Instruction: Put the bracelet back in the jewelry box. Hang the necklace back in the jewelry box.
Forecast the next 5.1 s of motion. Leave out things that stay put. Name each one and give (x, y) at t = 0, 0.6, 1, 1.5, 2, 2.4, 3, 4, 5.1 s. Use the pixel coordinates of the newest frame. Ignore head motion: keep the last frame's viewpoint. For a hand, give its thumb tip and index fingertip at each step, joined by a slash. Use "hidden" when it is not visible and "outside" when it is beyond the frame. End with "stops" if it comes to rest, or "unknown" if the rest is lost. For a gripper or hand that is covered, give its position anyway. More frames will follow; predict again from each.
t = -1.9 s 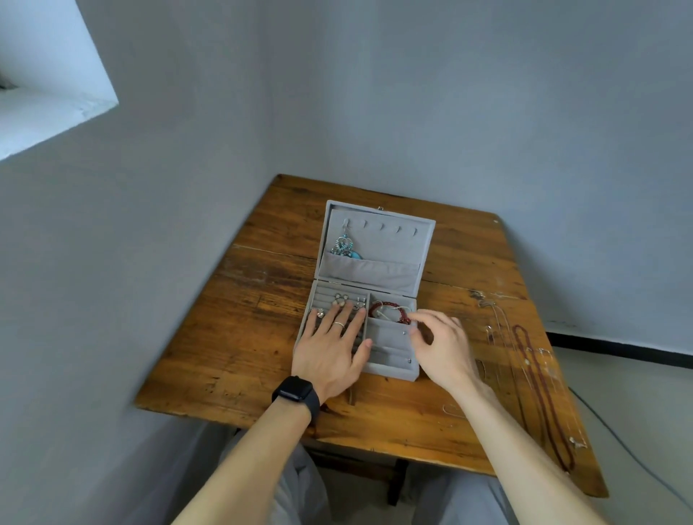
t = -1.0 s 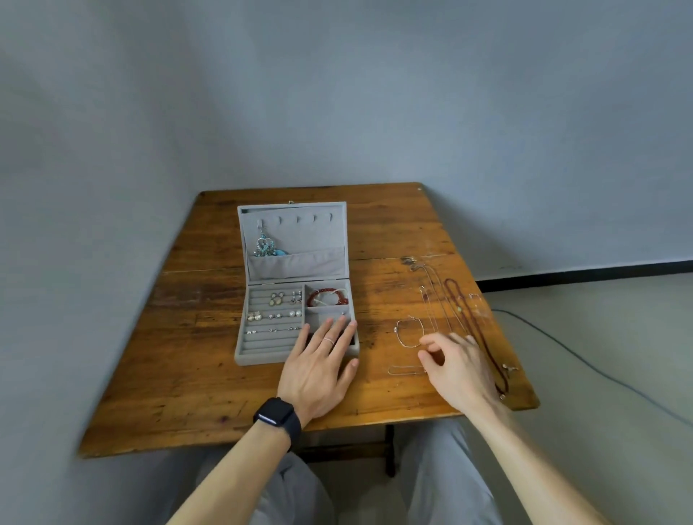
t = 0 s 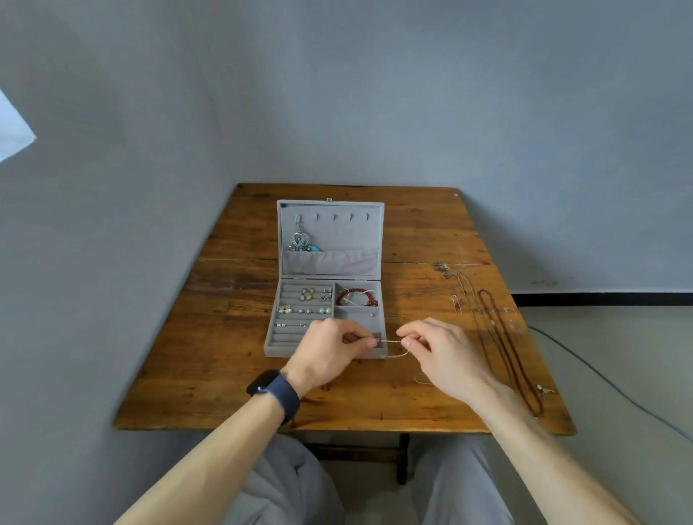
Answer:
thin silver bangle bracelet: (392, 347) (356, 315) (358, 321) stops
silver chain necklace with small pendant: (458, 314) (458, 314) (458, 314) (458, 314) (458, 314) (482, 357) (489, 367) (446, 349) (318, 193)
left hand: (374, 339)/(373, 340) (340, 310)/(343, 304) (346, 311)/(342, 312) (345, 316)/(344, 309) (430, 373)/(433, 341) (429, 390)/(422, 357) (497, 389)/(491, 412) (396, 274)/(397, 282) (311, 126)/(310, 136)
right hand: (406, 337)/(398, 327) (377, 324)/(371, 313) (378, 328)/(376, 322) (383, 330)/(376, 324) (491, 417)/(497, 405) (483, 421)/(493, 417) (498, 412)/(502, 416) (483, 406)/(485, 406) (328, 240)/(329, 242)

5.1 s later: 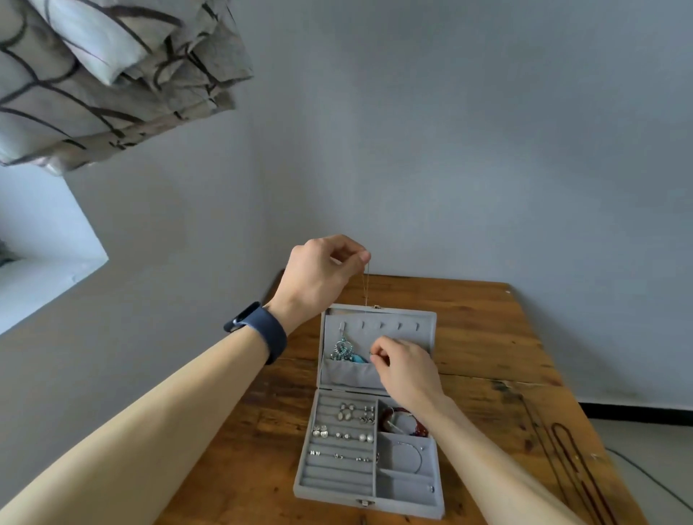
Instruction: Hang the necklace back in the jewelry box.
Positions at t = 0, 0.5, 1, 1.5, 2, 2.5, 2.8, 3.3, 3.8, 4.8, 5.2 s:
silver chain necklace with small pendant: (367, 308) (363, 333) (367, 329) (362, 334) (359, 336) (360, 336) (357, 336) (363, 340) stops
brown cord necklace with round pendant: (548, 452) (548, 452) (548, 452) (548, 452) (548, 452) (548, 452) (548, 452) (548, 452) (548, 452) (536, 472) (553, 491)
left hand: (366, 249)/(364, 257) (364, 302)/(363, 304) (359, 313)/(354, 313) (358, 316)/(344, 322) (357, 318)/(346, 314) (352, 313)/(345, 313) (353, 322)/(345, 319) (350, 341)/(350, 337) (444, 432)/(452, 401) outside outside
right hand: (373, 353)/(374, 354) (380, 347)/(375, 336) (378, 325)/(380, 327) (372, 321)/(376, 326) (368, 334)/(375, 339) (365, 319)/(371, 323) (362, 332)/(373, 339) (384, 356)/(379, 349) (507, 512)/(507, 489) outside outside

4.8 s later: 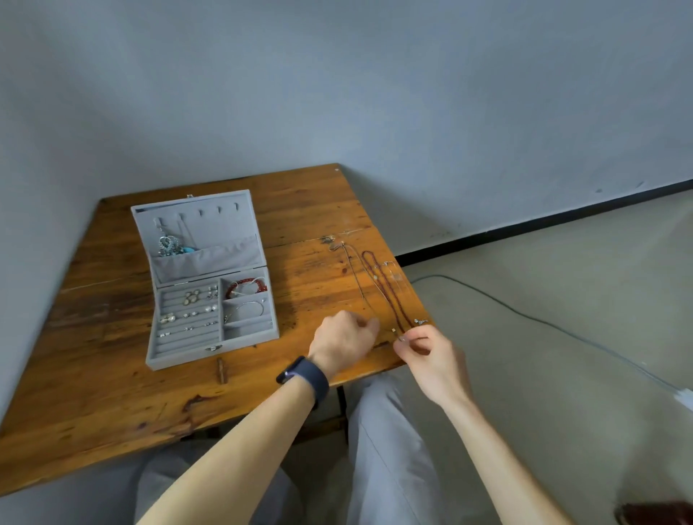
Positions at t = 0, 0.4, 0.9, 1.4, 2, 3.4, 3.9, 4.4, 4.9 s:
brown cord necklace with round pendant: (365, 292) (376, 298) (319, 283) (193, 214) (190, 207) (210, 222) (215, 233) (216, 235) (212, 240)
left hand: (375, 314)/(373, 335) (384, 283)/(393, 286) (258, 202)/(268, 203) (46, 135)/(64, 149) (102, 115)/(115, 125) (175, 188)/(178, 188) (187, 201)/(187, 200) (184, 196)/(181, 196) (190, 203)/(184, 200)
right hand: (397, 342)/(402, 340) (405, 330)/(409, 329) (366, 329)/(360, 322) (257, 250)/(252, 242) (217, 239)/(215, 243) (211, 212)/(211, 213) (212, 224)/(214, 228) (214, 210)/(219, 214) (217, 231)/(222, 233)

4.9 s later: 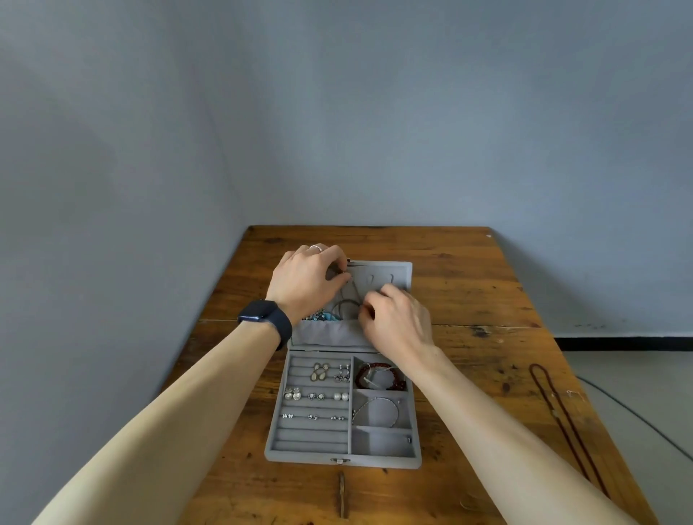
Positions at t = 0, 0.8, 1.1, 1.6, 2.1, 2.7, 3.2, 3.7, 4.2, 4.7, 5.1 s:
dark red beaded necklace: (565, 422) (565, 422) (565, 422) (565, 422) (565, 422) (565, 422) (565, 422) (562, 438) (575, 456) (574, 452) (560, 413)
left hand: (348, 270)/(342, 265) (341, 286)/(331, 283) (341, 295)/(333, 297) (341, 318)/(335, 309) (330, 325)/(327, 320) (393, 367)/(393, 313) outside/(558, 479) outside/(562, 491) (627, 500)/outside (605, 471)/(603, 468) (577, 433)/(548, 405)
right hand: (366, 305)/(369, 306) (368, 311)/(370, 310) (370, 311)/(372, 309) (370, 334)/(369, 320) (372, 328)/(370, 322) (467, 427)/(461, 408) outside outside outside outside (684, 489)/(682, 479)

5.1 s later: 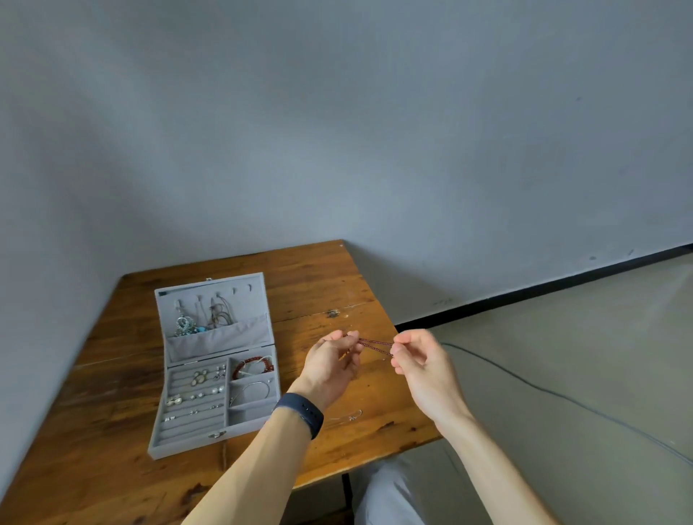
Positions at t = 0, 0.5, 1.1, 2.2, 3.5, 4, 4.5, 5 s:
dark red beaded necklace: (375, 345) (333, 340) (249, 353) (225, 274) (243, 292) (237, 310) (235, 293) (231, 296)
left hand: (360, 343)/(348, 334) (282, 329)/(275, 312) (158, 332)/(160, 329) (203, 220)/(207, 220) (228, 259)/(230, 262) (225, 278)/(227, 279) (215, 249)/(218, 250) (217, 254)/(219, 254)
right hand: (397, 347)/(394, 342) (378, 342)/(375, 336) (313, 370)/(310, 363) (242, 308)/(247, 308) (254, 290)/(255, 284) (252, 305)/(245, 319) (264, 320)/(254, 310) (243, 318)/(253, 322)

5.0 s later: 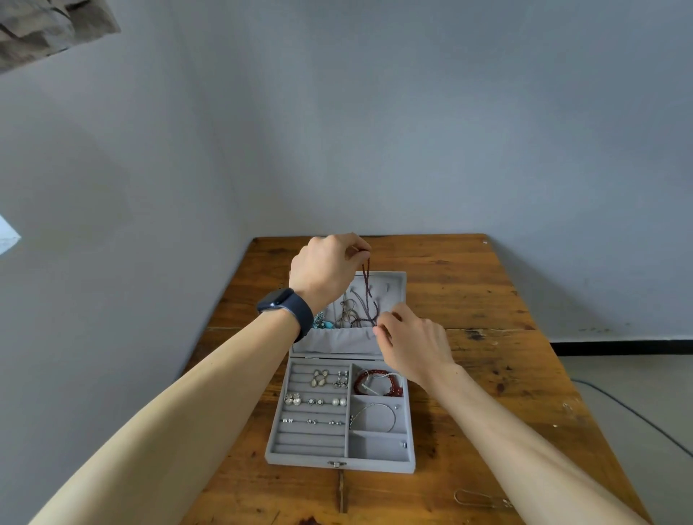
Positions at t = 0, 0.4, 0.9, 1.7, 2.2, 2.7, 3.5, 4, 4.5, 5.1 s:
dark red beaded necklace: (368, 297) (368, 311) (367, 310) (365, 303) stops
fine silver necklace with shiny charm: (607, 480) (607, 480) (607, 480) (607, 480) (607, 480) (607, 480) (607, 480) (607, 480) (633, 501) outside
left hand: (365, 248)/(366, 246) (373, 286)/(374, 287) (371, 295)/(370, 294) (367, 277)/(347, 281) (369, 294)/(350, 277) (377, 298)/(353, 277) (460, 411)/(462, 358) outside/(563, 466) (603, 522)/(586, 463) outside
right hand: (378, 327)/(387, 332) (385, 310)/(390, 301) (376, 302)/(376, 298) (380, 294)/(387, 296) (378, 310)/(383, 310) (388, 320)/(381, 314) (508, 483)/(508, 444) outside outside outside

